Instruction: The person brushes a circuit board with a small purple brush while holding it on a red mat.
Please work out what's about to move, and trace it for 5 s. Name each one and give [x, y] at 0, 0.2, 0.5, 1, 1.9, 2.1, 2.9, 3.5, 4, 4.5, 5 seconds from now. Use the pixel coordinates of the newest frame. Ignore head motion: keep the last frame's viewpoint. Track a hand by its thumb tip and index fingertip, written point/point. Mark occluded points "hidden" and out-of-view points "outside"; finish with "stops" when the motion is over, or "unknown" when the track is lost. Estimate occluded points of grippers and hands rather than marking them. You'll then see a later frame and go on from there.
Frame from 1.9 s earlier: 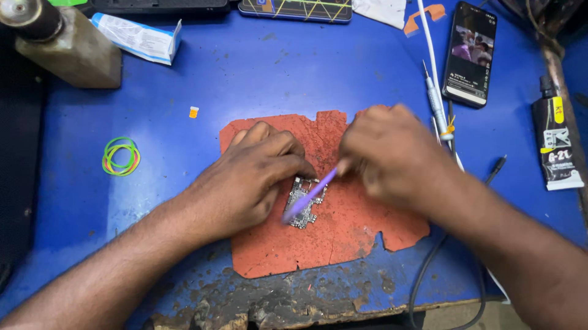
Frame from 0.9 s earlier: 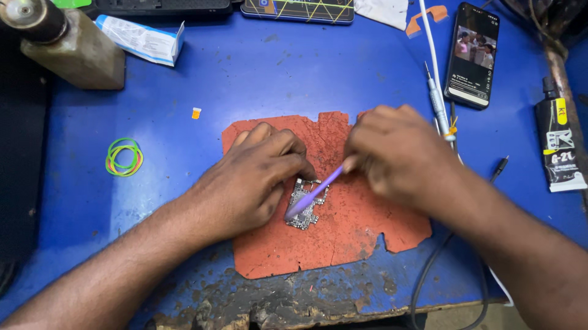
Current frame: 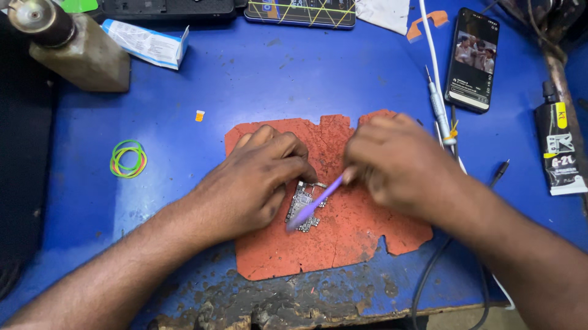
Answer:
small purple toothbrush: [317, 203] [333, 180] [334, 182] [318, 199] [322, 181] [312, 199] [327, 179] [323, 190] [314, 197] [317, 188] [308, 200]
right hand: [357, 167]/[358, 165] [362, 157]/[368, 150] [363, 159]/[367, 152] [357, 166]/[359, 164] [357, 156]/[362, 154] [355, 175]/[353, 170] [358, 159]/[363, 152] [361, 167]/[362, 163] [355, 169]/[355, 166] [355, 165]/[357, 163] [357, 171]/[350, 171]

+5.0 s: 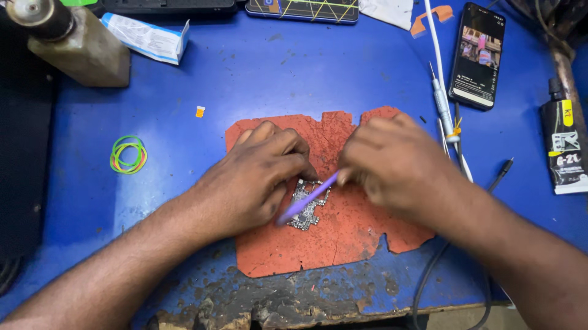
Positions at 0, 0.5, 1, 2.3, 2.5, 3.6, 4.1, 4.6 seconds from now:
small purple toothbrush: [310, 197] [325, 177] [309, 207] [327, 182] [327, 188] [331, 183] [308, 202] [316, 182]
right hand: [360, 168]/[353, 169] [357, 159]/[362, 152] [363, 174]/[352, 176] [364, 162]/[361, 157] [361, 164]/[365, 157] [363, 156]/[368, 150] [353, 173]/[346, 171] [359, 164]/[353, 161]

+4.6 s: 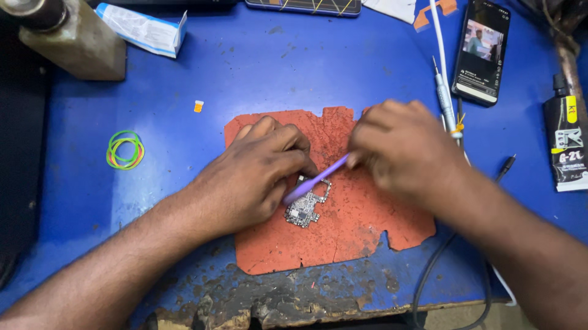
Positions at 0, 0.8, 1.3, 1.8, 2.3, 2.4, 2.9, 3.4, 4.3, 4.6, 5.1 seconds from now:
small purple toothbrush: [317, 179] [303, 201] [318, 175] [306, 199] [323, 180] [309, 207] [328, 178] [309, 208] [331, 175] [331, 175] [312, 199]
right hand: [360, 160]/[354, 157] [356, 178]/[345, 177] [362, 154]/[356, 156] [356, 173]/[347, 173] [361, 161]/[361, 155] [364, 176]/[352, 175] [360, 160]/[358, 154] [362, 175]/[349, 173] [369, 153]/[364, 147] [367, 155]/[362, 150] [353, 171]/[351, 163]

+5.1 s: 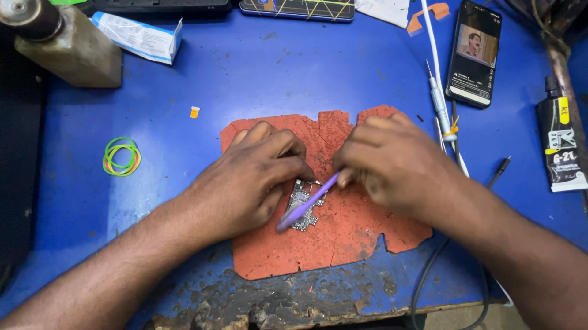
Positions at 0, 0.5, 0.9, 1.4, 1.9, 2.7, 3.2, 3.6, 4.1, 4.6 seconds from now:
small purple toothbrush: [310, 202] [322, 188] [326, 179] [307, 211] [323, 176] [303, 206] [323, 179] [326, 179] [309, 209] [331, 184]
right hand: [350, 173]/[348, 166] [354, 166]/[359, 160] [352, 160]/[360, 153] [354, 178]/[352, 175] [358, 154]/[359, 155] [354, 172]/[348, 173] [360, 162]/[357, 158] [357, 160]/[361, 154] [351, 171]/[354, 171] [358, 162]/[362, 157]

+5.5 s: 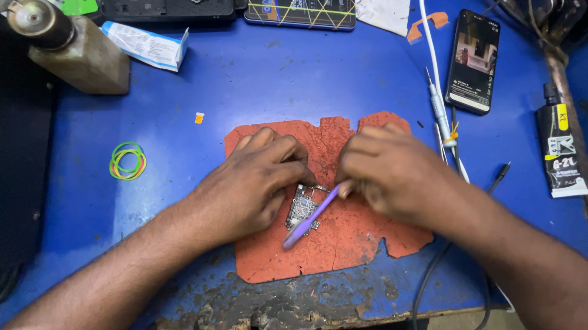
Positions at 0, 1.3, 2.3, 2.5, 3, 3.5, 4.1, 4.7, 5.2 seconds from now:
small purple toothbrush: [312, 216] [306, 216] [306, 210] [325, 182] [306, 221] [329, 184] [316, 207] [311, 213] [325, 194]
right hand: [352, 186]/[351, 179] [358, 183]/[349, 182] [356, 179]/[347, 178] [354, 164]/[355, 159] [356, 187]/[347, 189] [357, 167]/[358, 161] [355, 180]/[352, 178] [360, 177]/[350, 179] [362, 170]/[360, 168]

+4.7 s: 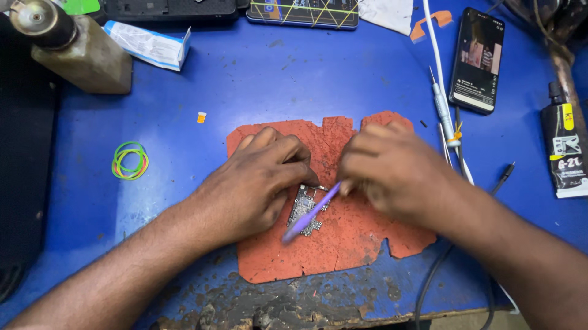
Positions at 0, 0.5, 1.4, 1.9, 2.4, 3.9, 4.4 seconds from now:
small purple toothbrush: [313, 212] [327, 193] [313, 205] [326, 188] [310, 206] [315, 212] [329, 188]
right hand: [362, 176]/[352, 178] [365, 169]/[362, 167] [360, 176]/[352, 174] [361, 167]/[358, 164] [360, 177]/[349, 177] [359, 184]/[350, 182] [365, 162]/[361, 161]

